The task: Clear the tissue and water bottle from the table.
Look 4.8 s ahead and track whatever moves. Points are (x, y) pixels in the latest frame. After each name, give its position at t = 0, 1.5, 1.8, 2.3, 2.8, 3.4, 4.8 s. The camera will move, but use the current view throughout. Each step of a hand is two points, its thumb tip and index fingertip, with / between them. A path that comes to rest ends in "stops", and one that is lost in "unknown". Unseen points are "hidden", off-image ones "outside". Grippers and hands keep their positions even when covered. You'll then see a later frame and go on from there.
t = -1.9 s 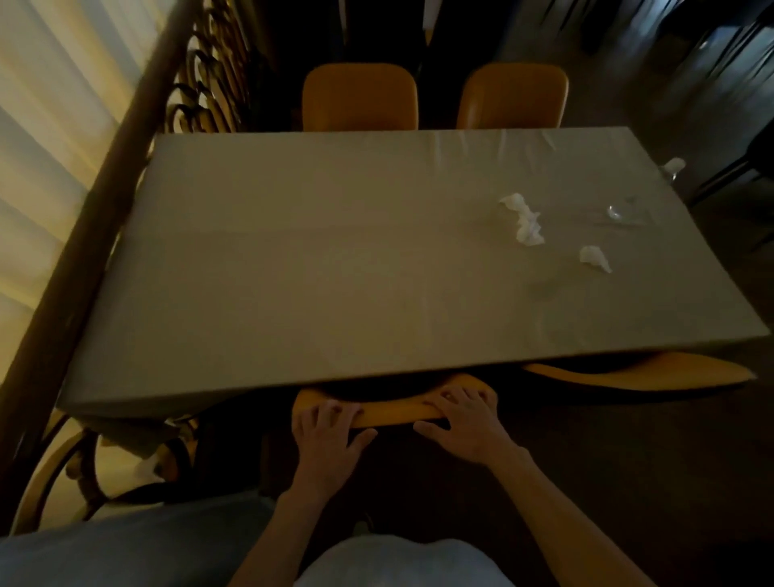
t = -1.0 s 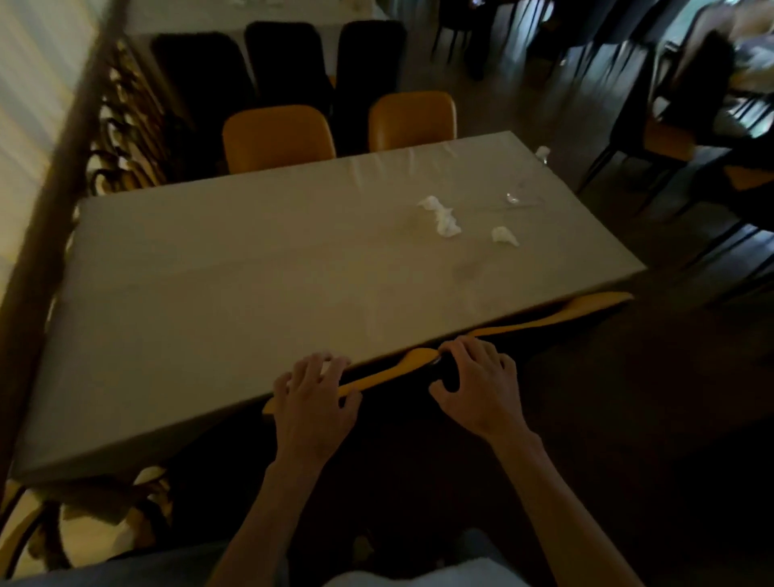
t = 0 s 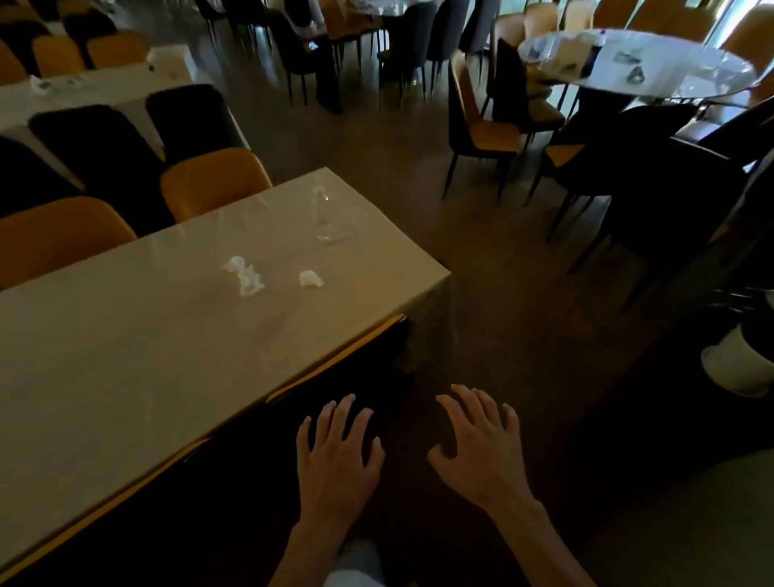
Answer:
small crumpled white tissue: (311, 280) (311, 280) (311, 280) (311, 280) (311, 280) (306, 278) (232, 267)
long crumpled white tissue: (244, 276) (244, 276) (244, 276) (244, 276) (244, 276) (244, 276) (232, 264)
left hand: (377, 444)/(367, 417) (436, 184)/(423, 185) (420, 189)/(406, 192) (374, 213)/(362, 219) (334, 246)/(320, 252) (308, 266)/(293, 273) (241, 257)/(230, 258)
right hand: (429, 449)/(440, 396) (462, 159)/(448, 147) (433, 149)/(413, 144) (374, 173)/(355, 171) (317, 204)/(303, 205) (287, 248)/(269, 250) (285, 248)/(269, 251)

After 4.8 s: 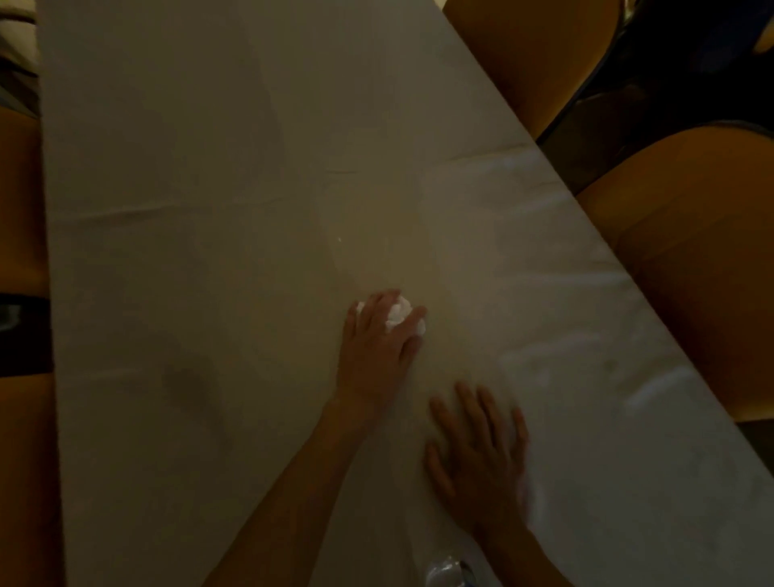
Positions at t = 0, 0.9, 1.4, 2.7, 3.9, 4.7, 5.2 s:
small crumpled white tissue: (397, 313) (283, 569) outside outside hidden outside outside
long crumpled white tissue: (400, 315) (278, 582) outside outside hidden outside outside
clear water bottle with white cap: (449, 574) (449, 574) (449, 574) outside hidden outside outside
left hand: (414, 334)/(419, 310) (316, 584)/(300, 576) outside outside unknown
right hand: (432, 447)/(434, 402) (455, 487)/(455, 451) outside unknown

